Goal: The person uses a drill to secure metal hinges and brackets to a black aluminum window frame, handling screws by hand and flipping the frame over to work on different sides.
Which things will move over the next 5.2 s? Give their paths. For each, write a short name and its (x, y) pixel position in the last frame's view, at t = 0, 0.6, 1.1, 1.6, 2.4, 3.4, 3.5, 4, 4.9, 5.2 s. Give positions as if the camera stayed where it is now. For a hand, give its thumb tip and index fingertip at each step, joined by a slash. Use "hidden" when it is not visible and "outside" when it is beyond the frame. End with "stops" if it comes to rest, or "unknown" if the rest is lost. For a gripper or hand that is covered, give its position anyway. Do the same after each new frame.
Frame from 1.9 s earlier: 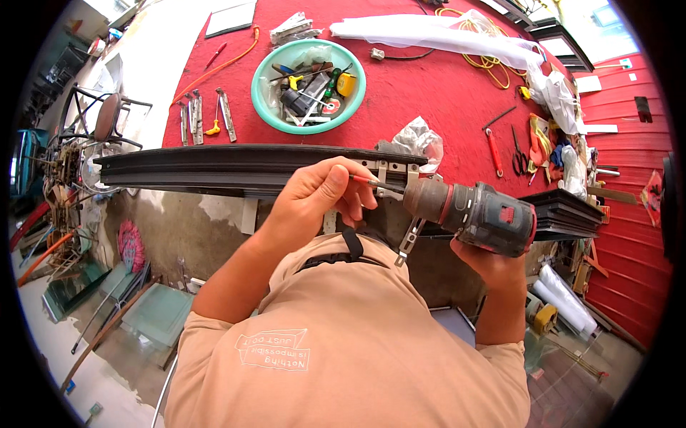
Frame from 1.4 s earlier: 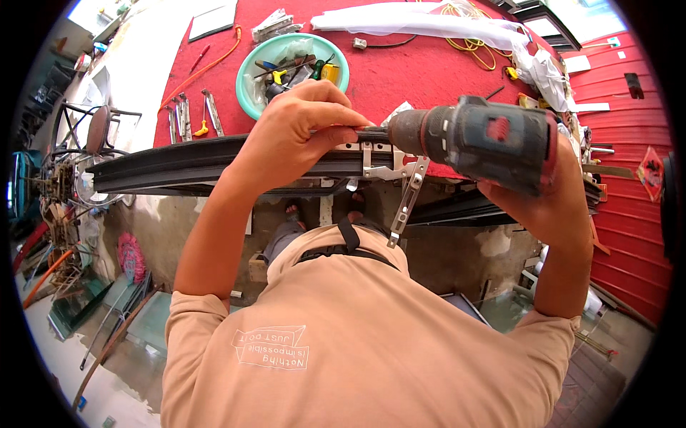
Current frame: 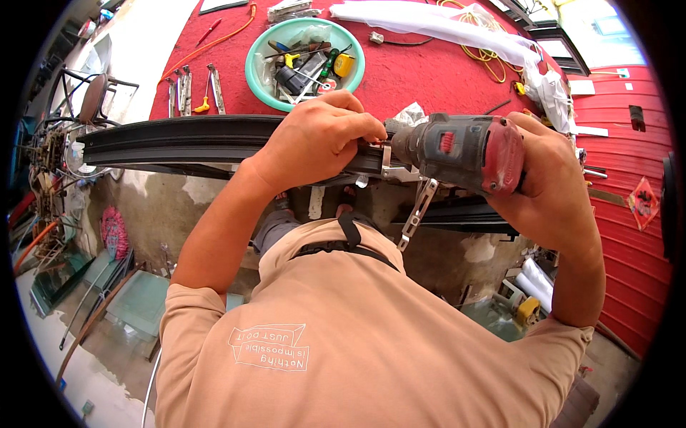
gray and red cordless drill: (461, 150) (457, 173) (459, 168) (464, 128) (465, 132) (462, 134) (463, 134) (463, 126) (468, 152) (466, 168)
left hand: (346, 139)/(379, 134) (348, 137)/(380, 128) (349, 137)/(382, 130) (326, 135)/(343, 124) (334, 149)/(338, 142) (334, 148)/(337, 141) (334, 148)/(337, 141) (335, 150)/(339, 141) (340, 178)/(364, 116) (339, 177)/(364, 116)
right hand: (487, 183)/(485, 153) (491, 195)/(481, 155) (490, 194)/(483, 155) (493, 164)/(476, 134) (494, 170)/(478, 133) (501, 171)/(482, 139) (502, 171)/(482, 139) (493, 165)/(477, 132) (491, 170)/(497, 147) (490, 169)/(498, 146)

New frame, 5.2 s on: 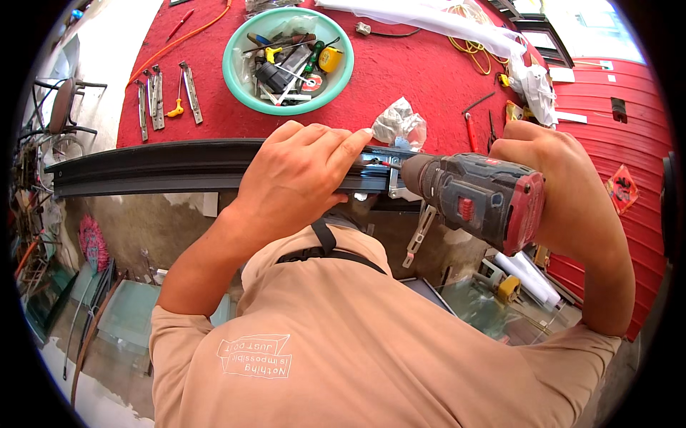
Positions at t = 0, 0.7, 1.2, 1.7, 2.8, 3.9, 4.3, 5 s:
gray and red cordless drill: (478, 197) (481, 184) (475, 175) (471, 170) (526, 104) (451, 146) (444, 137) (467, 143)
black aluminum window frame with hinge: (227, 165) (225, 166) (223, 165) (225, 165) (233, 165) (317, 166) (308, 167) (302, 166)
left hand: (340, 194)/(370, 133) (340, 194)/(368, 137) (340, 194)/(369, 139) (341, 195)/(369, 139) (333, 193)/(367, 134) (327, 131)/(315, 116) (310, 124)/(301, 121) (305, 126)/(299, 128)
right hand: (501, 199)/(511, 178) (504, 191)/(508, 168) (498, 186)/(505, 166) (496, 187)/(503, 166) (524, 134)/(531, 90) (428, 140)/(427, 144) (428, 144)/(431, 148) (391, 130)/(389, 131)

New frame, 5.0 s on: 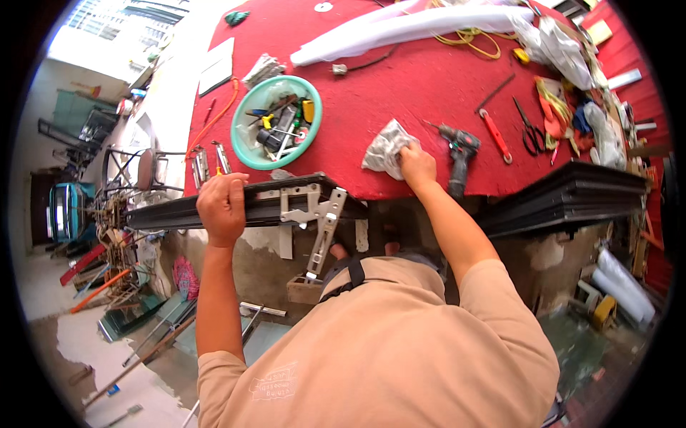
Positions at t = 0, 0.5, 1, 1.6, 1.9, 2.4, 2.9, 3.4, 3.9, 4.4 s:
black aluminum window frame with hinge: (247, 205) (199, 212) (201, 211) (250, 204) stops
right hand: (403, 156)/(402, 157) (407, 153)/(408, 153) (421, 152)/(425, 148) (442, 149)/(445, 147) (439, 138)/(440, 141) (424, 115)/(428, 113) (419, 120)/(423, 118) (421, 119)/(424, 116) (424, 121)/(428, 117) (451, 166)/(473, 167)

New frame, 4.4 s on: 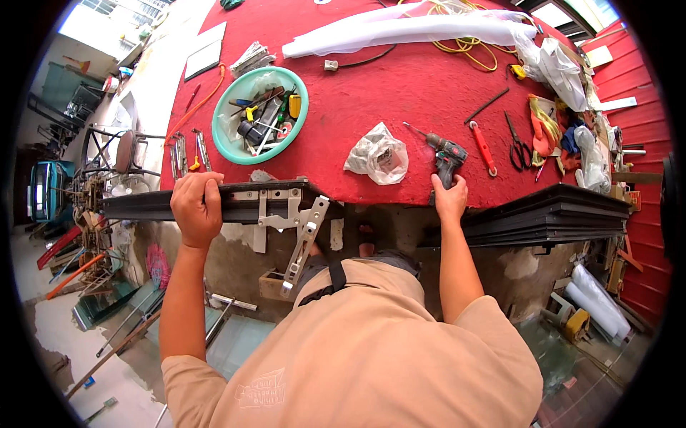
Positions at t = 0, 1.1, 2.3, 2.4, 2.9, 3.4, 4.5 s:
gray and red cordless drill: (447, 158) (442, 200) (187, 196) (180, 196) (186, 203) (186, 198) (190, 181)
black aluminum window frame with hinge: (225, 203) (173, 208) (174, 205) (176, 205) (177, 205) (177, 204) (163, 207)
small metal screw: (406, 124) (413, 114) (227, 196) (227, 197) (225, 197) (225, 196) (217, 197)
left hand: (210, 180)/(218, 180) (211, 172)/(214, 155) (235, 198)/(243, 190) (237, 199)/(245, 191) (238, 199)/(244, 191) (237, 198)/(243, 191) (200, 186)/(200, 179)
right hand: (434, 174)/(456, 177) (450, 235)/(448, 177) (263, 246)/(263, 202) (251, 240)/(256, 202) (253, 246)/(247, 203) (252, 245)/(245, 203) (239, 215)/(244, 181)

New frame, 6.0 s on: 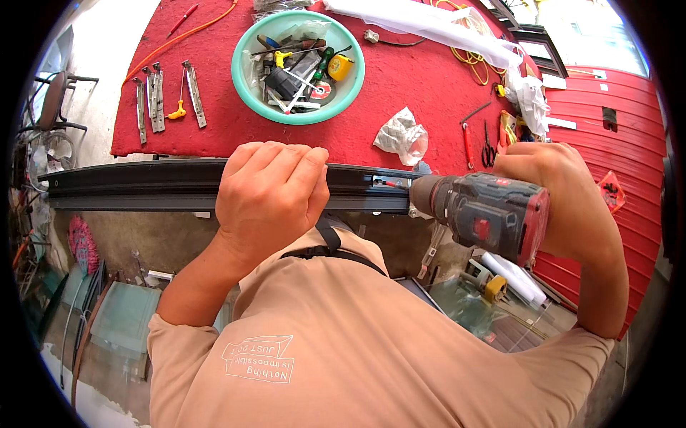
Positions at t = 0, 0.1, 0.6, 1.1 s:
gray and red cordless drill: (485, 212) (483, 215) (481, 201) (477, 196)
right hand: (507, 219)/(511, 194) (505, 217)/(510, 192) (504, 205)/(504, 180) (502, 204)/(503, 184)

